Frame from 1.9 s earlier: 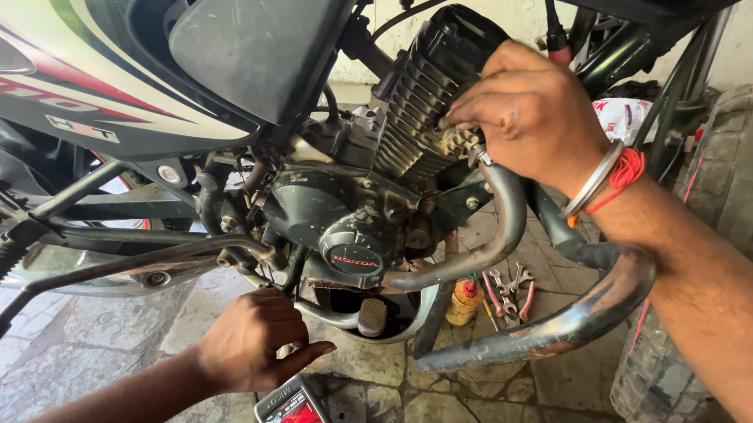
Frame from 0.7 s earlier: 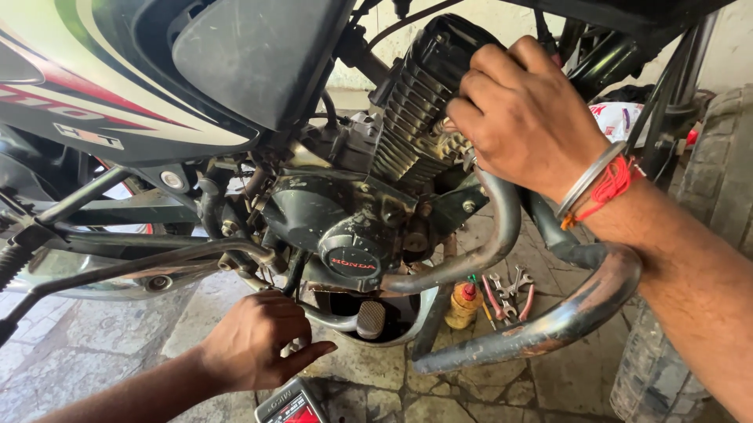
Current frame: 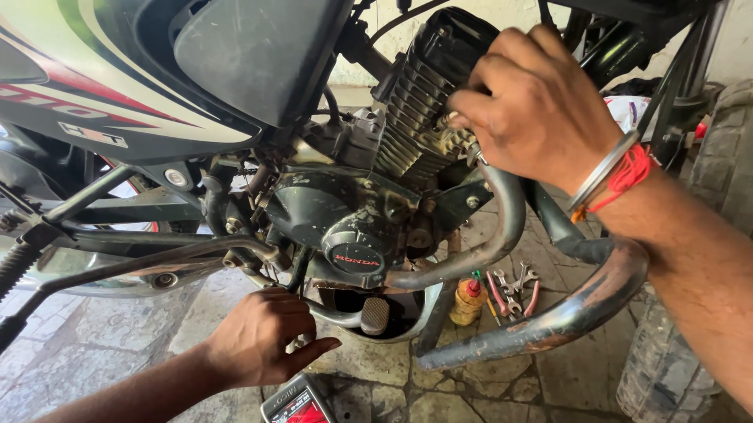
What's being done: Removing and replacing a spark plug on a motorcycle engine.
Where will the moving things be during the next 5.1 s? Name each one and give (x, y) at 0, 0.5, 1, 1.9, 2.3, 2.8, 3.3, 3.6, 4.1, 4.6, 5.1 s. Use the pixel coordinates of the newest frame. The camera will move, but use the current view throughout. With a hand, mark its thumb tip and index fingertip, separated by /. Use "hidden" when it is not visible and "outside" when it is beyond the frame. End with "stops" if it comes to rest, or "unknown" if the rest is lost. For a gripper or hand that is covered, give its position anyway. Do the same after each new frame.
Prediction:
left hand: (329, 348)/(292, 351) (330, 346)/(294, 350) (330, 346)/(291, 349) (330, 347)/(292, 351) (330, 347)/(291, 351) (330, 346)/(290, 350) (330, 347)/(296, 348) (330, 345)/(296, 350) (329, 343)/(294, 349) (328, 339)/(297, 344) (333, 328)/(305, 334)
right hand: (471, 114)/(467, 108) (462, 115)/(475, 104) (450, 122)/(469, 104) (449, 118)/(479, 105) (455, 115)/(476, 105) (451, 125)/(476, 114) (451, 125)/(477, 112) (455, 125)/(478, 110) (466, 115)/(473, 107) stops

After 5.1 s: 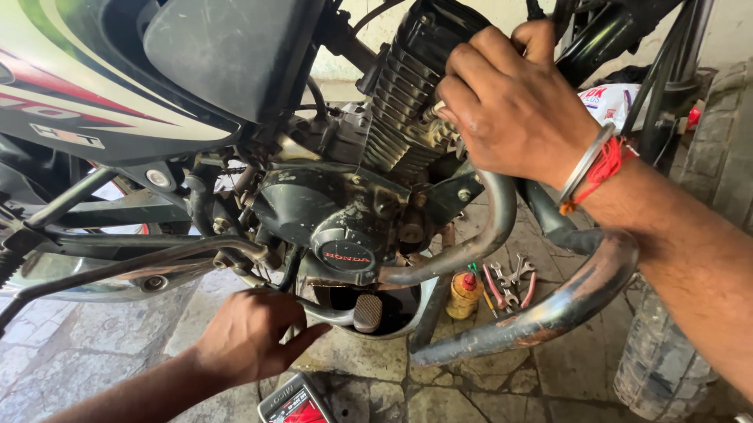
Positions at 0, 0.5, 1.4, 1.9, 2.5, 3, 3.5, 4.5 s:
left hand: (325, 329)/(298, 335) (437, 146)/(419, 134) (441, 143)/(415, 124) (329, 329)/(335, 311) (333, 320)/(332, 311) (330, 320)/(326, 315) (329, 318)/(329, 311) (326, 317)/(330, 311)
right hand: (450, 106)/(462, 96) (453, 119)/(467, 105) (463, 110)/(467, 96) (459, 106)/(468, 94) (450, 105)/(467, 89) (449, 112)/(469, 95) (446, 112)/(471, 96) (447, 121)/(467, 96)

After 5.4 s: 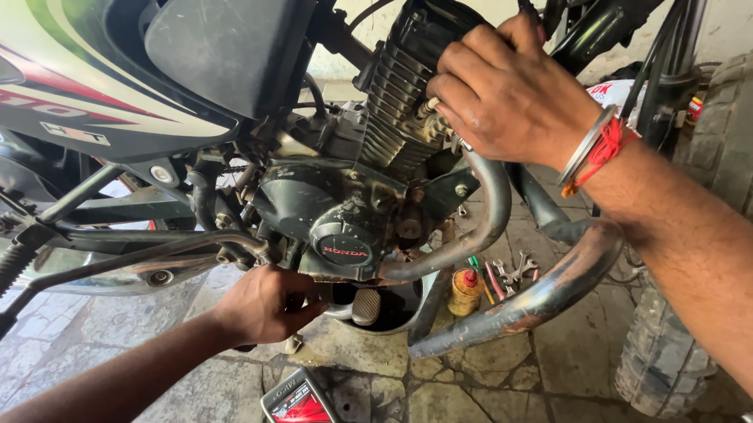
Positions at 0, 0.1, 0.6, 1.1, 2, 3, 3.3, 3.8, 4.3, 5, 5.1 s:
right hand: (444, 103)/(445, 87) (444, 104)/(449, 89) (445, 99)/(450, 87) (439, 106)/(453, 84) (439, 104)/(455, 93) (440, 100)/(461, 98) (439, 106)/(454, 98) (451, 90)/(462, 93) (425, 98)/(466, 96) (444, 97)/(458, 98) (443, 103)/(449, 94)

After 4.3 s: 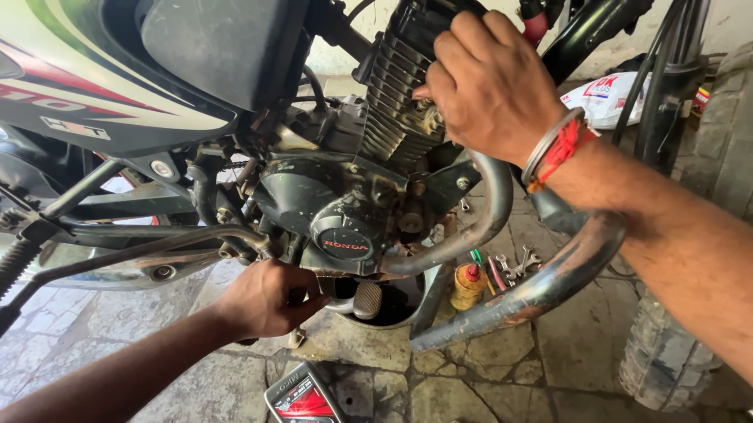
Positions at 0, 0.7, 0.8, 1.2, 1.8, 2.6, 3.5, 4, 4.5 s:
right hand: (423, 88)/(465, 85) (442, 87)/(456, 87) (441, 93)/(447, 83) (459, 81)/(461, 85) (451, 84)/(454, 81) (450, 79)/(461, 84) (443, 82)/(460, 86) (448, 87)/(458, 84) (446, 88)/(458, 87)

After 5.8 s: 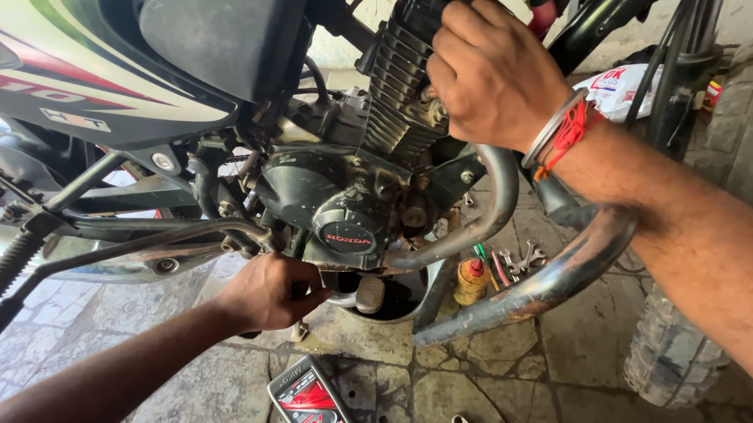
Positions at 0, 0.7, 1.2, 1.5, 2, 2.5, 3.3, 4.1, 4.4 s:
right hand: (458, 79)/(464, 77) (450, 82)/(458, 79) (459, 79)/(466, 79) (464, 80)/(457, 78) (443, 87)/(452, 77) (435, 90)/(455, 84) (454, 80)/(453, 77) (462, 75)/(465, 73) (464, 79)/(448, 77)

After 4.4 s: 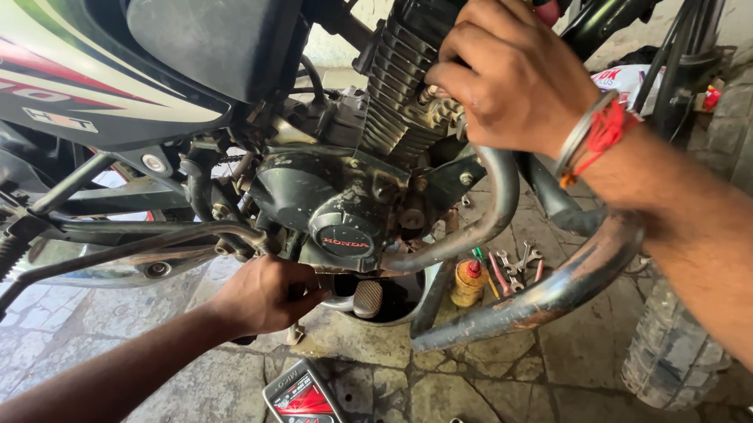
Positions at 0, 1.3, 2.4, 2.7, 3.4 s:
right hand: (464, 76)/(447, 74) (440, 88)/(466, 80) (432, 93)/(461, 74) (443, 88)/(467, 75) (449, 88)/(463, 77)

